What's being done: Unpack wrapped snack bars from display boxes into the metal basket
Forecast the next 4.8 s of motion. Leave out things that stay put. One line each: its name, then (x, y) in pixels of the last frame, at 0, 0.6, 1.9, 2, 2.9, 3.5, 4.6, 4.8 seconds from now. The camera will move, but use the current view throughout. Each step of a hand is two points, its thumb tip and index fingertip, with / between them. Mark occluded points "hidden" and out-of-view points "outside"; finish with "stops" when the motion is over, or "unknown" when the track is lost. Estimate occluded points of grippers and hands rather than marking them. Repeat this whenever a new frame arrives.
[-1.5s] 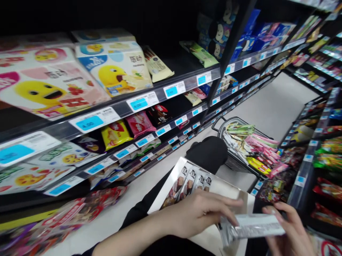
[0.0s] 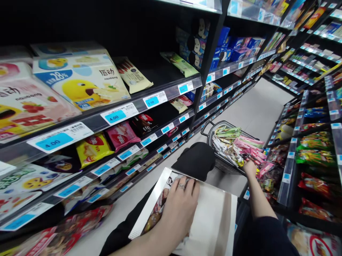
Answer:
white and brown wrapped snack bar: hidden (188, 230) (225, 217) (224, 218) (223, 220) (222, 217) stops
left hand: (194, 200)/(196, 185) (191, 199)/(194, 190) (202, 225)/(210, 209) (203, 227)/(212, 213) (211, 229)/(218, 217) (210, 225)/(216, 214) (207, 227)/(217, 218) (207, 231)/(218, 217)
right hand: (242, 156)/(245, 155) (205, 223)/(203, 210) (264, 231)/(253, 206) (261, 228)/(259, 204) (251, 233)/(249, 215) (253, 230)/(255, 217) (251, 221)/(257, 212) (250, 220)/(255, 212)

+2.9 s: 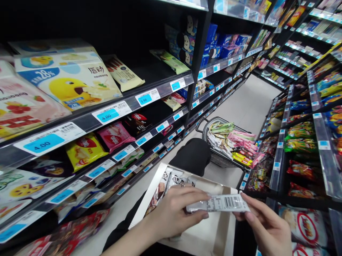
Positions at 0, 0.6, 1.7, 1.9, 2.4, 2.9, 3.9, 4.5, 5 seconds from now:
white and brown wrapped snack bar: (218, 204) (218, 201) (216, 200) (218, 201) (217, 203) (209, 198) (202, 202) (219, 202) (221, 207)
left hand: (208, 213)/(214, 201) (207, 209)/(212, 199) (204, 211)/(213, 201) (205, 214)/(214, 201) (209, 217)/(215, 199) (204, 206)/(210, 201) (200, 202)/(205, 202) (204, 204)/(208, 207) (205, 211)/(219, 204)
right hand: (243, 212)/(241, 197) (245, 210)/(247, 199) (243, 201)/(248, 193) (242, 201)/(246, 194) (236, 203)/(240, 195) (217, 213)/(205, 207) (208, 201)/(206, 196) (239, 198)/(235, 201) (240, 196)/(238, 205)

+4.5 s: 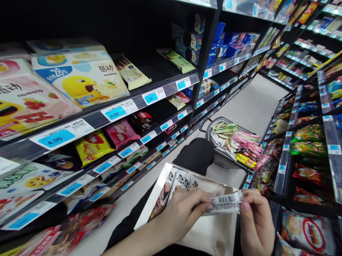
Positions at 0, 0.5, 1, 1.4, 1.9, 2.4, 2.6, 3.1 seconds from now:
white and brown wrapped snack bar: (223, 203) (226, 208) (232, 210) (232, 221) (234, 202) (224, 201) (226, 200) (255, 187)
left hand: (208, 204)/(212, 208) (209, 211)/(223, 205) (196, 209)/(215, 205) (211, 220)/(221, 216) (201, 199)/(211, 198) (192, 179)/(186, 198) (191, 182)/(185, 199) (204, 202)/(200, 202)
right hand: (244, 200)/(240, 203) (245, 198)/(243, 207) (257, 206)/(257, 213) (257, 204)/(258, 209) (262, 207)/(254, 203) (256, 213)/(255, 231) (256, 211)/(253, 220) (275, 197)/(273, 200)

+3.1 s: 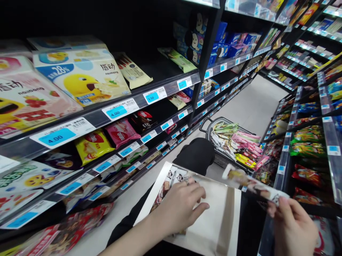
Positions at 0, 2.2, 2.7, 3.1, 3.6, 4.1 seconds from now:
white and brown wrapped snack bar: hidden (228, 212) (201, 176) (207, 194) (222, 206) (226, 208)
left hand: (205, 202)/(201, 202) (216, 222)/(224, 206) (207, 200)/(208, 181) (195, 198)/(184, 158) (206, 214)/(206, 195) (205, 209)/(208, 203)
right hand: (275, 197)/(273, 200) (253, 211)/(256, 191) (203, 203)/(202, 186) (228, 209)/(220, 197) (249, 222)/(253, 209) (253, 218)/(255, 210)

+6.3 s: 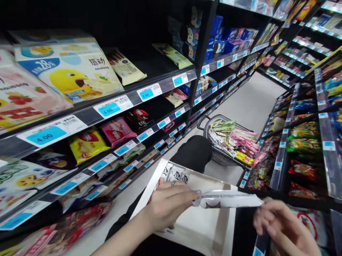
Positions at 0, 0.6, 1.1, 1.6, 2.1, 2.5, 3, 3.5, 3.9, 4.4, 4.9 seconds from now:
white and brown wrapped snack bar: (230, 200) (231, 189) (239, 150) hidden hidden hidden hidden hidden hidden hidden hidden
white and brown wrapped snack bar: hidden hidden hidden hidden (195, 206) (217, 196) (217, 199) (216, 211) (194, 191) (211, 193) (225, 202)
left hand: (191, 198)/(201, 198) (192, 182)/(188, 194) (181, 184)/(187, 183) (198, 186)/(191, 195) (182, 171)/(182, 175) (201, 198)/(201, 185) (199, 199)/(202, 185) (206, 217)/(212, 209) (203, 220)/(203, 197) (193, 198)/(189, 175) (202, 215)/(208, 200)

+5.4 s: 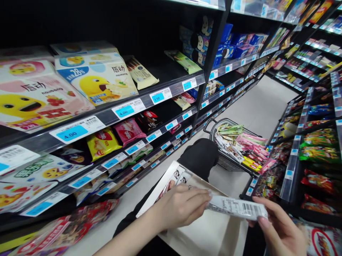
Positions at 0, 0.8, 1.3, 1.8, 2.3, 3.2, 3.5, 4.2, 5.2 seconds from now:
white and brown wrapped snack bar: (234, 208) (229, 208) (227, 215) (218, 208) (221, 204) (221, 215) (223, 210) (229, 203) (227, 209)
left hand: (206, 204)/(215, 201) (202, 197)/(216, 191) (198, 211)/(212, 220) (195, 193)/(202, 200) (206, 191)/(214, 192) (202, 198)/(209, 203) (202, 196)/(211, 200) (210, 210)/(216, 206) (203, 195)/(207, 201)
right hand: (258, 215)/(254, 203) (243, 213)/(242, 211) (248, 211)/(244, 218) (241, 217)/(233, 207) (249, 228)/(241, 209) unknown

